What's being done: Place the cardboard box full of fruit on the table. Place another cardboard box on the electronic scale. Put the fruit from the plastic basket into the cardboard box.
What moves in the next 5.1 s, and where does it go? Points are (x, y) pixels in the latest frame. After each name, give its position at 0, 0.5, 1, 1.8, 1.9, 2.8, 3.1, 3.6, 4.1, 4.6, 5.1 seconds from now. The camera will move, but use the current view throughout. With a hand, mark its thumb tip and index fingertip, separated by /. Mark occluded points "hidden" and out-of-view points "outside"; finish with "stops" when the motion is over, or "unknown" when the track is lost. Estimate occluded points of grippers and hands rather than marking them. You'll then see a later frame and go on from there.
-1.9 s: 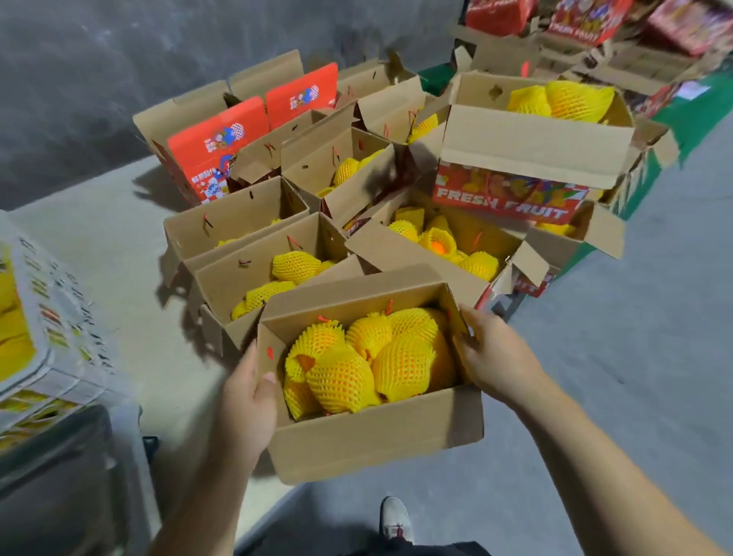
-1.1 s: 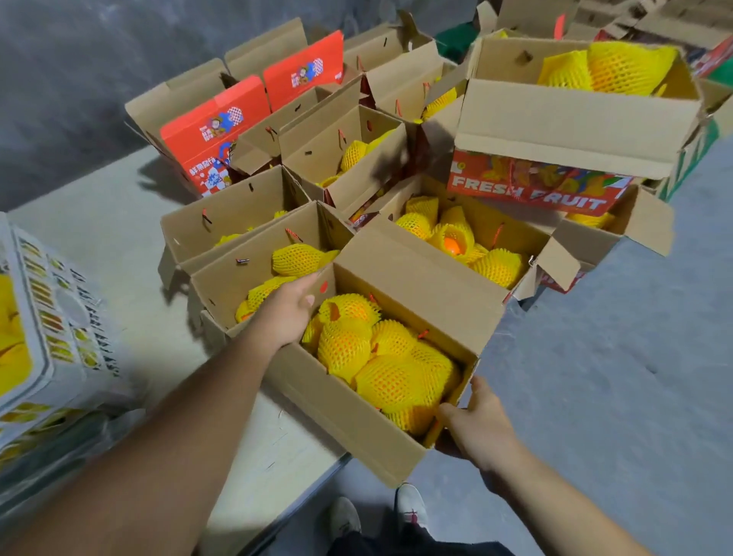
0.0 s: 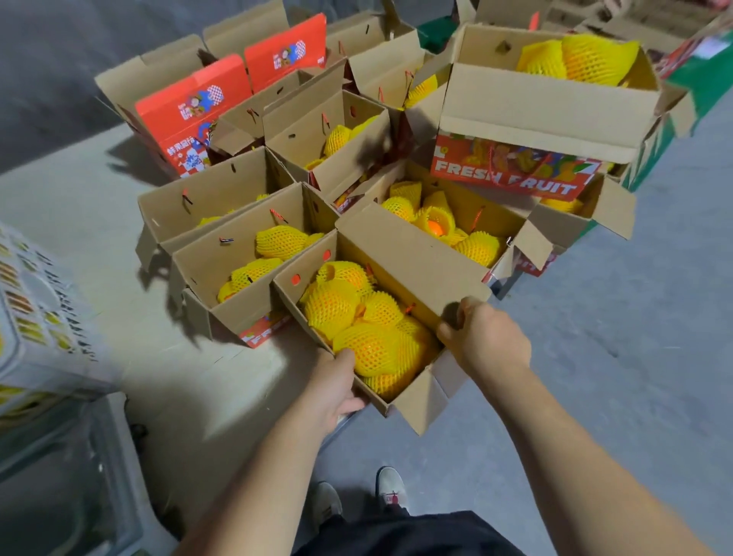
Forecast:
cardboard box full of netted fruit: (366, 321) (328, 349) (349, 327) stops
partly filled cardboard fruit box: (254, 264) (254, 264) (254, 264) (257, 263) (266, 261) (187, 300) (127, 303) outside outside outside outside
left hand: (349, 356)/(348, 347) (319, 402)/(321, 394) (279, 371)/(287, 359) (208, 303)/(179, 270) (213, 307)/(186, 276) (118, 377)/(83, 341) outside outside outside outside outside
right hand: (443, 320)/(460, 326) (399, 352)/(388, 333) (384, 328)/(387, 311) (290, 246)/(303, 189) (302, 222)/(323, 185) (254, 218)/(217, 196) (210, 200)/(152, 162) outside outside outside outside

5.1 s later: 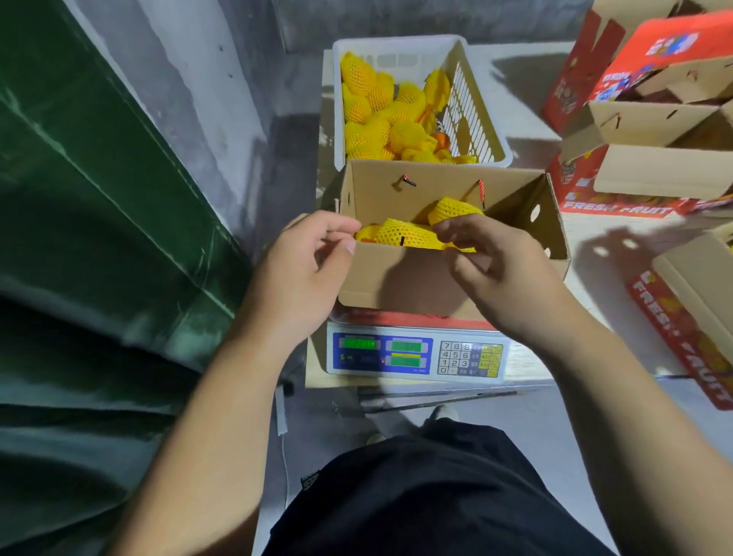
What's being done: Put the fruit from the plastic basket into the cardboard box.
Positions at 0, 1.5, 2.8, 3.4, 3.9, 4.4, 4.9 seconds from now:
orange fruit: (441, 141) hidden hidden (465, 124) (471, 86) (443, 120) (429, 129)
yellow foam net sleeve: hidden (426, 171) (426, 171) (432, 155) (422, 129) (415, 127) (415, 119)
left hand: (344, 241)/(361, 224) (423, 160)/(422, 144) (443, 184)/(424, 183) (431, 110)/(432, 118) (426, 113)/(409, 96) (407, 112)/(397, 93) (408, 97)/(406, 114)
right hand: (457, 257)/(437, 235) (427, 158)/(427, 130) (439, 155)/(430, 129) (463, 138)/(464, 106) (459, 96)/(465, 72) (439, 134)/(431, 102) (429, 142)/(414, 115)

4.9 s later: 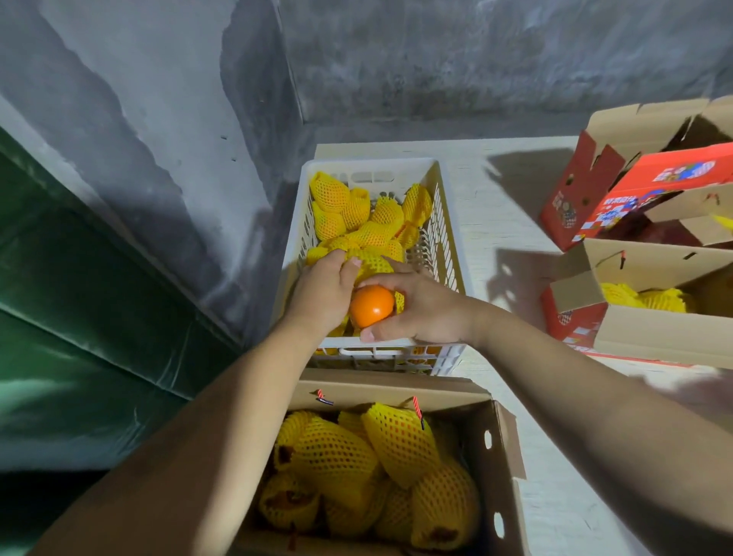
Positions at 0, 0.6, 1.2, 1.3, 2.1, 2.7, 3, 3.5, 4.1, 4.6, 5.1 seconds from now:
orange fruit: (371, 305) (385, 251) (355, 261) (346, 277) (311, 431) (315, 284) (350, 271) (356, 301) (361, 301) (350, 304) (321, 513)
yellow foam net sleeve: (369, 271) (370, 241) (340, 260) (333, 276) (296, 431) (317, 285) (350, 271) (358, 300) (362, 300) (351, 307) (315, 514)
fruit in yellow foam net: hidden hidden hidden hidden hidden hidden hidden (399, 336) (398, 324) (396, 308) (407, 485)
left hand: (352, 261)/(350, 278) (346, 253)/(358, 238) (347, 252)/(367, 254) (338, 273)/(359, 264) (264, 437)/(342, 435) (331, 298)/(301, 270) (367, 277)/(340, 250) (350, 319)/(342, 277) (366, 306)/(353, 271) (341, 238)/(343, 238) (233, 434)/(288, 366)
right hand: (360, 338)/(352, 290) (364, 268)/(391, 223) (358, 256)/(333, 237) (360, 271)/(335, 243) (294, 485)/(315, 419) (396, 272)/(396, 260) (398, 303)/(403, 288) (390, 293)/(400, 281) (381, 338)/(390, 333) (322, 285)/(344, 269) (382, 440)/(388, 412)

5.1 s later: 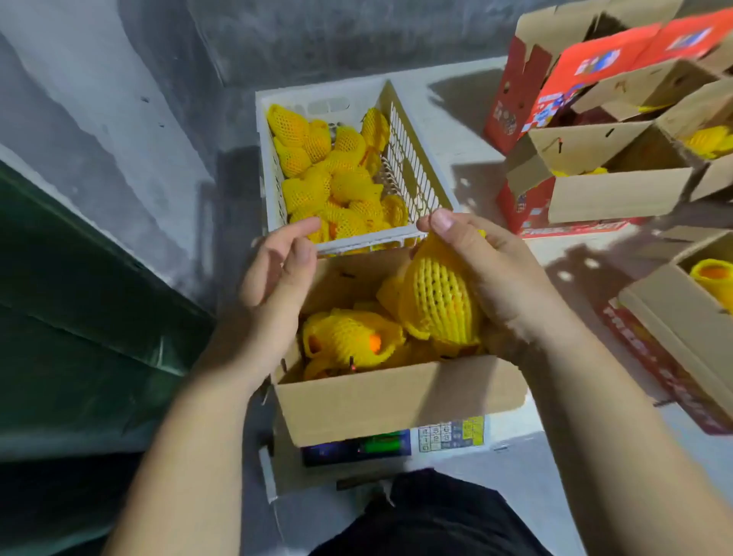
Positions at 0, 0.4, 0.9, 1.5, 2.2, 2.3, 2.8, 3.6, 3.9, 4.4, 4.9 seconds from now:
fruit in yellow foam net: (441, 292) (364, 304) (382, 367) (416, 329) (460, 279) stops
fruit in yellow foam net: hidden hidden hidden hidden hidden hidden hidden hidden (336, 236) (327, 235) (309, 153)
fruit in yellow foam net: hidden hidden hidden hidden hidden hidden hidden hidden hidden (350, 226) (392, 115)
left hand: (308, 242)/(324, 218) (366, 363)/(337, 294) (373, 472)/(355, 419) (357, 451)/(367, 426) (325, 457)/(324, 416) (320, 463)/(321, 424) (309, 424)/(318, 395) (348, 203)/(344, 190) (324, 236)/(316, 203) (338, 236)/(315, 205) (330, 101)/(311, 139)
right hand: (429, 221)/(417, 236) (351, 297)/(362, 250) (353, 473)/(350, 401) (419, 432)/(431, 335) (437, 411)/(427, 359) (423, 427)/(413, 377) (376, 402)/(365, 364) (374, 209)/(366, 188) (369, 228)/(343, 192) (348, 241)/(338, 206) (374, 110)/(362, 138)

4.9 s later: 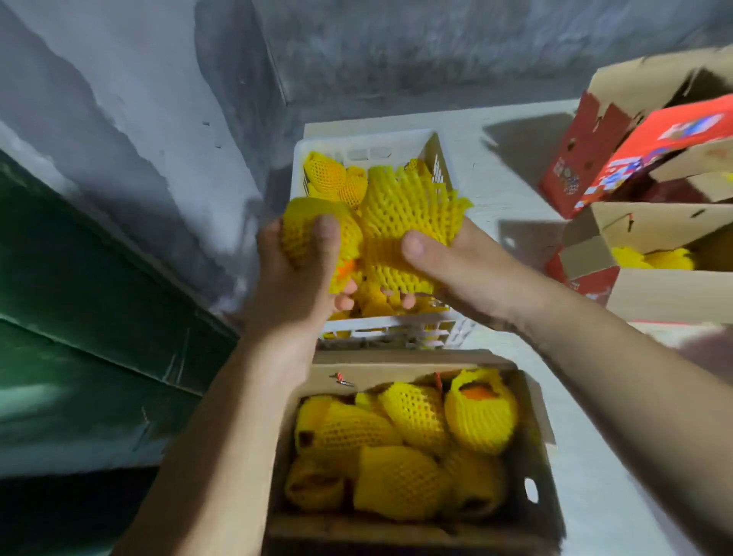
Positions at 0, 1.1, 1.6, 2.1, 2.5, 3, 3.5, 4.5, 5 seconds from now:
fruit in yellow foam net: (321, 241) hidden hidden (304, 426) stops
fruit in yellow foam net: (410, 229) (309, 414) (325, 466) (453, 326) (370, 417) (371, 422) stops
fruit in yellow foam net: hidden hidden hidden hidden hidden hidden (284, 325) (342, 233) (351, 247)
fruit in yellow foam net: hidden hidden hidden hidden hidden hidden (340, 328) (383, 227) (410, 230)
left hand: (333, 218)/(323, 229) outside/(161, 542) outside outside outside outside (337, 382)/(350, 364) (340, 262)/(347, 229) (353, 189)/(347, 210)
right hand: (378, 245)/(373, 250) outside/(239, 540) outside (330, 542)/(429, 450) outside/(335, 470) outside (357, 387)/(350, 359) (360, 255)/(360, 217) (387, 188)/(381, 191)

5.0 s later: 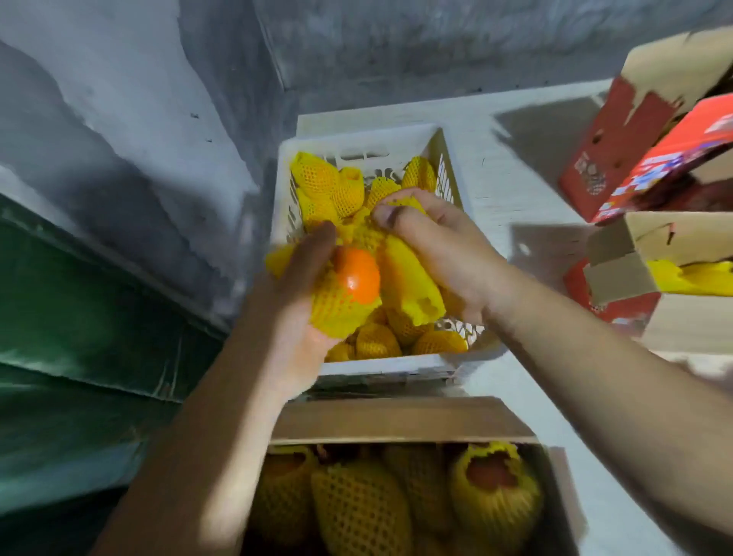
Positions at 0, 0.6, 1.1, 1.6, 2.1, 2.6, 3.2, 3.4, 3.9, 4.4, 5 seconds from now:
fruit in yellow foam net: (334, 287) (242, 507) outside outside outside outside (344, 243) (369, 292) (355, 315) stops
fruit in yellow foam net: (407, 269) outside outside outside outside outside (437, 309) (419, 302) (392, 287) stops
fruit in yellow foam net: (315, 175) (315, 175) (315, 175) (315, 175) (315, 175) (315, 175) (315, 175) (315, 175) (332, 182) (313, 216) (263, 303)
fruit in yellow foam net: (384, 193) (384, 193) (384, 193) (384, 193) (384, 193) (384, 193) (384, 193) (384, 193) (381, 197) (374, 212) (416, 202)
left hand: (331, 224)/(331, 237) (126, 484)/(255, 424) outside outside outside outside (394, 261)/(318, 232) (391, 319)/(352, 255) (322, 170)/(328, 150) (316, 198)/(318, 171) (307, 321)/(262, 264)
right hand: (375, 220)/(370, 218) outside/(271, 456) outside outside unknown

